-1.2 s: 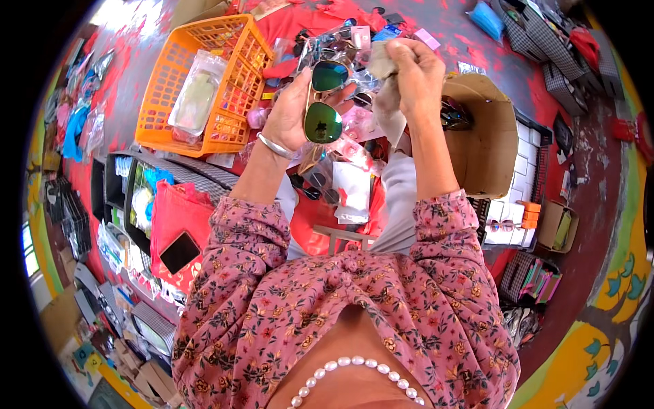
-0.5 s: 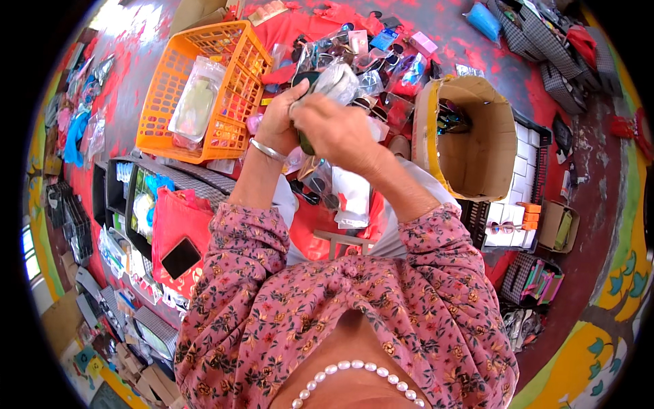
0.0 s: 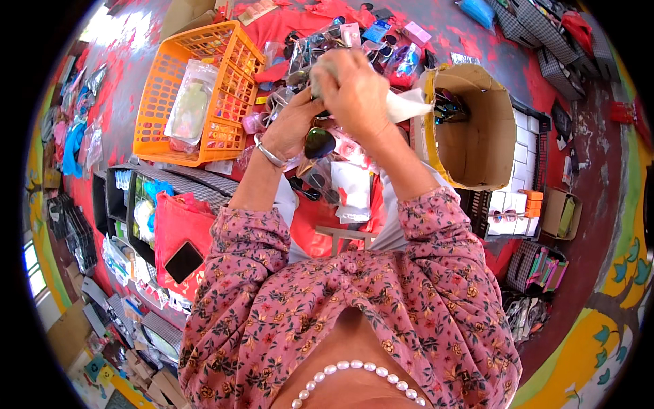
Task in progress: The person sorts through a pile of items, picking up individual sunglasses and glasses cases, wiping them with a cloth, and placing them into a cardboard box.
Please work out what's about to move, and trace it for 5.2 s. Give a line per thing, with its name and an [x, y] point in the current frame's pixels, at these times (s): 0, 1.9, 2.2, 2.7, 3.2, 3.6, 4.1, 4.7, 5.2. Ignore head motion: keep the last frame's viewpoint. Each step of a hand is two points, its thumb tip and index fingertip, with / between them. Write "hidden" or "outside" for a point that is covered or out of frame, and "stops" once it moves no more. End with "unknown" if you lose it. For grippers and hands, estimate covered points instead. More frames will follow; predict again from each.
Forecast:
green mirrored aviator sunglasses: [320, 121] [255, 103] [278, 102] [267, 115] [265, 100] [302, 115] [287, 98] [300, 107] [471, 94]
beige wiping cloth: [393, 100] [332, 111] [331, 98] [319, 115] [300, 129] [324, 96] [304, 79] [320, 87] [323, 113]
left hand: [325, 93]/[337, 85] [232, 72]/[238, 54] [249, 72]/[261, 68] [263, 80]/[275, 72] [252, 72]/[274, 68] [270, 69]/[301, 71] [263, 61]/[291, 61] [279, 63]/[296, 68] [273, 67]/[290, 73]
right hand: [323, 70]/[332, 61] [334, 76]/[333, 76] [334, 69]/[342, 59] [316, 101]/[301, 72] [294, 131]/[285, 96] [327, 75]/[326, 71] [308, 74]/[312, 69] [308, 128]/[306, 125] [464, 104]/[455, 100]

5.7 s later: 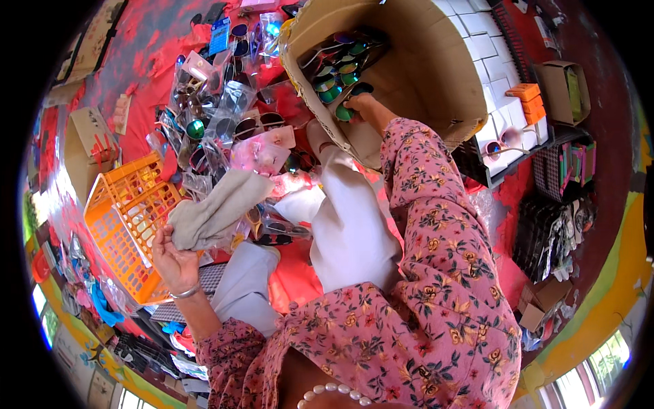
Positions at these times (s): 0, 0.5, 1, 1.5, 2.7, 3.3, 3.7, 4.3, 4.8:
green mirrored aviator sunglasses: [353, 102] [344, 100] [343, 95] [353, 78] hidden hidden hidden hidden hidden
beige wiping cloth: [215, 210] [218, 213] [218, 215] [202, 238] [203, 186] [203, 213] [190, 228] [198, 195] [198, 209]
yellow-framed sunglasses in clear wrapper: [251, 223] [251, 223] [251, 223] [251, 223] [251, 223] [258, 203] [249, 206] [170, 216] [148, 263]
left hand: [156, 232]/[164, 227] [158, 237]/[165, 236] [159, 242]/[168, 240] [163, 254]/[176, 255] [193, 212]/[195, 204] [269, 202]/[264, 202] [264, 202]/[258, 201] [175, 206]/[176, 201] [146, 233]/[148, 224]
right hand: [342, 102]/[349, 108] [336, 99]/[339, 102] [337, 103]/[340, 105] [343, 103]/[345, 103] [168, 164]/[167, 148] [169, 190]/[171, 170] [161, 212]/[159, 192] [172, 184]/[171, 166] [170, 206]/[174, 183]

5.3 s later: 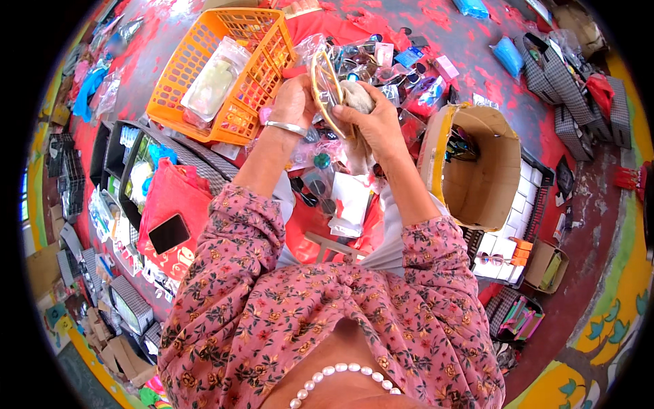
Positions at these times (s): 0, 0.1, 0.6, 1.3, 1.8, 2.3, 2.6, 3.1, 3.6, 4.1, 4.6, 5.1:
beige wiping cloth: [355, 118] [354, 131] [348, 149] [345, 101] [360, 102] [369, 139] [372, 122] [367, 104] [369, 112] [355, 130] [385, 123] [343, 142]
yellow-framed sunglasses in clear wrapper: [327, 92] [341, 88] [342, 89] [329, 116] [340, 113] [323, 91] [339, 106] [344, 132] [329, 96] [338, 101] [336, 105] [303, 91]
left hand: [313, 71]/[324, 72] [313, 71]/[324, 73] [328, 68]/[328, 58] [323, 70]/[358, 83] [339, 87]/[353, 90] [310, 67]/[324, 67] [336, 85]/[341, 76] [344, 107]/[348, 98] [297, 68]/[326, 64] [326, 74]/[344, 72] [321, 72]/[346, 79] [305, 66]/[319, 69]
right hand: [341, 106]/[355, 85] [350, 102]/[354, 86] [352, 105]/[342, 93] [342, 107]/[355, 85] [355, 105]/[359, 89] [376, 100]/[373, 92] [377, 96]/[384, 90] [370, 94]/[380, 84] [381, 90]/[378, 88] [360, 93]/[358, 87] [389, 91]/[383, 87] [344, 113]/[339, 108]

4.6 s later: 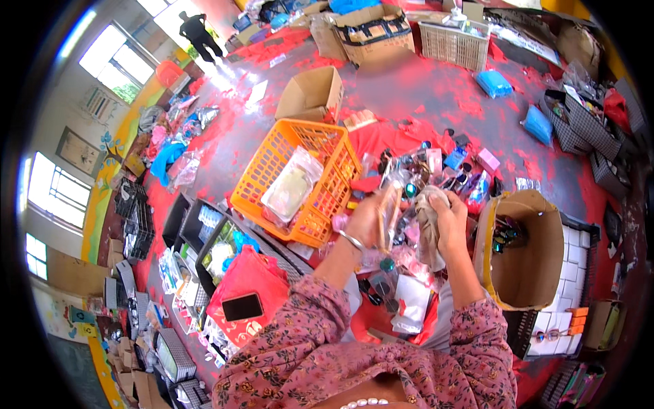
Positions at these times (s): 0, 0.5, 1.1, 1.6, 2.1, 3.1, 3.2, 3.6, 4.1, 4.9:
beige wiping cloth: [429, 225] [397, 243] [402, 227] [428, 228] [421, 219] [419, 211] [419, 212] [418, 223] [415, 227] hidden
yellow-framed sunglasses in clear wrapper: [388, 215] [363, 203] [374, 204] [368, 209] [348, 200] [350, 199] [355, 203] [359, 208] [364, 211] [399, 209]
left hand: [377, 187]/[396, 192] [364, 183]/[375, 185] [368, 183]/[389, 185] [360, 181]/[377, 183] [333, 174]/[344, 173] [334, 176]/[345, 175] [340, 180]/[346, 181] [346, 183]/[355, 185] [353, 186]/[363, 186] [385, 184]/[399, 182]
right hand: [429, 198]/[425, 195] [396, 220]/[393, 216] [400, 215]/[398, 208] [434, 192]/[430, 189] [436, 179]/[433, 168] [421, 195]/[423, 188] [419, 199]/[421, 191] [417, 210]/[420, 202] [416, 220]/[414, 217] [407, 213]/[405, 219]

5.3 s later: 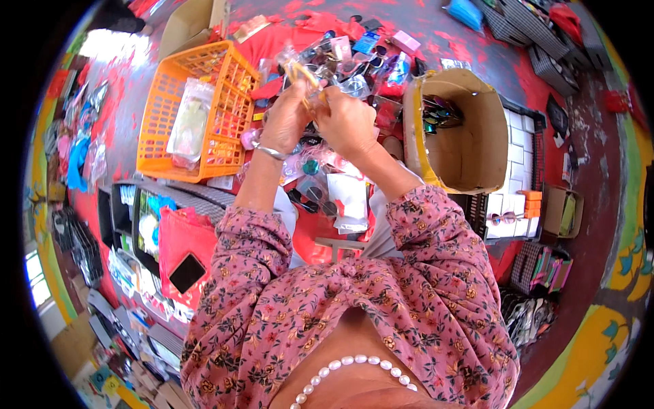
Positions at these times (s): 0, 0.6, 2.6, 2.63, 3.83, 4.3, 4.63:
beige wiping cloth: hidden [335, 132] [335, 132] [335, 132] [322, 127] [352, 109] [327, 144]
yellow-framed sunglasses in clear wrapper: [305, 84] [293, 115] [446, 140] [436, 133] [450, 129] stops
left hand: [295, 80]/[314, 77] [286, 95]/[311, 105] [302, 136]/[309, 139] [297, 142]/[303, 145] [350, 195]/[350, 192] [344, 175]/[343, 164] [320, 141]/[325, 131]
right hand: [317, 108]/[331, 98] [317, 90]/[320, 95] [455, 133]/[455, 134] [451, 127]/[449, 127] [338, 157]/[324, 131] [368, 93]/[367, 91] [327, 128]/[330, 117]

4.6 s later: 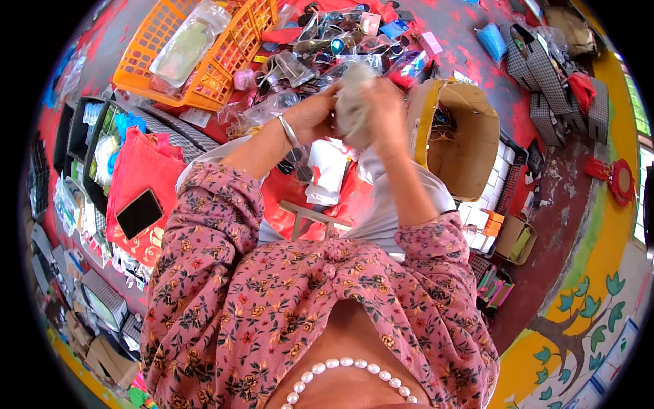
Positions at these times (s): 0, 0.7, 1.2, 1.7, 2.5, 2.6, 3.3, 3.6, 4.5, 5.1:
beige wiping cloth: [355, 104] [429, 106] [418, 109] [389, 113] [400, 130] [393, 137] [422, 74] [397, 87] [359, 78] [355, 105]
silver mirrored sunglasses in clear bag: [290, 67] [290, 67] [280, 69] [313, 3] [415, 103] [397, 100] [355, 61] [382, 104] [329, 37] [344, 34]
left hand: [345, 100]/[348, 91] [287, 67]/[280, 60] [289, 91]/[295, 82] [256, 24]/[260, 14] [347, 82]/[359, 72] [359, 96]/[363, 83] [353, 65]/[363, 44] [373, 110]/[387, 85] [296, 23]/[328, 22] [308, 30]/[330, 33]
right hand: [365, 89]/[368, 80] [468, 96]/[451, 85] [463, 103]/[443, 94] [403, 83]/[385, 81] [382, 92]/[373, 89] [379, 93]/[368, 92] [438, 53]/[433, 44] [398, 62]/[403, 47] [321, 103]/[323, 91] [339, 82]/[336, 82]

